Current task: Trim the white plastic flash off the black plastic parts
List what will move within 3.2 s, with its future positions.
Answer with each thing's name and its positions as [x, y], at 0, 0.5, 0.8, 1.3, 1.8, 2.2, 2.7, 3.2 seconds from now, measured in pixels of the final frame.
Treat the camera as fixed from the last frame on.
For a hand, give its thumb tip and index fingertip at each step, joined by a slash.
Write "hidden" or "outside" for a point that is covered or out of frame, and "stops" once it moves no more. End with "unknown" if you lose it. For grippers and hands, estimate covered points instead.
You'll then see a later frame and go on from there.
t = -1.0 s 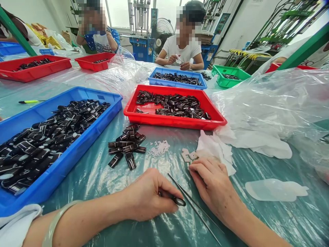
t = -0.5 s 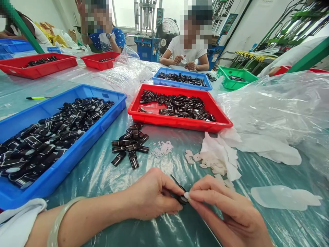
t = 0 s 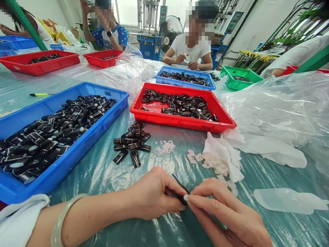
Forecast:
tiny white plastic piece: hidden hidden hidden hidden hidden hidden [179, 163] [187, 193]
left hand: [183, 209]/[192, 211] [182, 209]/[190, 211] [183, 209]/[191, 212] [184, 208]/[193, 209] [183, 208]/[191, 210] [188, 207]/[174, 206] [191, 191]/[181, 205] [189, 212]/[190, 211]
right hand: [197, 206]/[189, 207] [196, 207]/[187, 205] [198, 211]/[188, 208] [200, 214]/[188, 206] [194, 203]/[185, 205] [171, 153]/[171, 152] [182, 164]/[182, 170] [191, 192]/[188, 198]

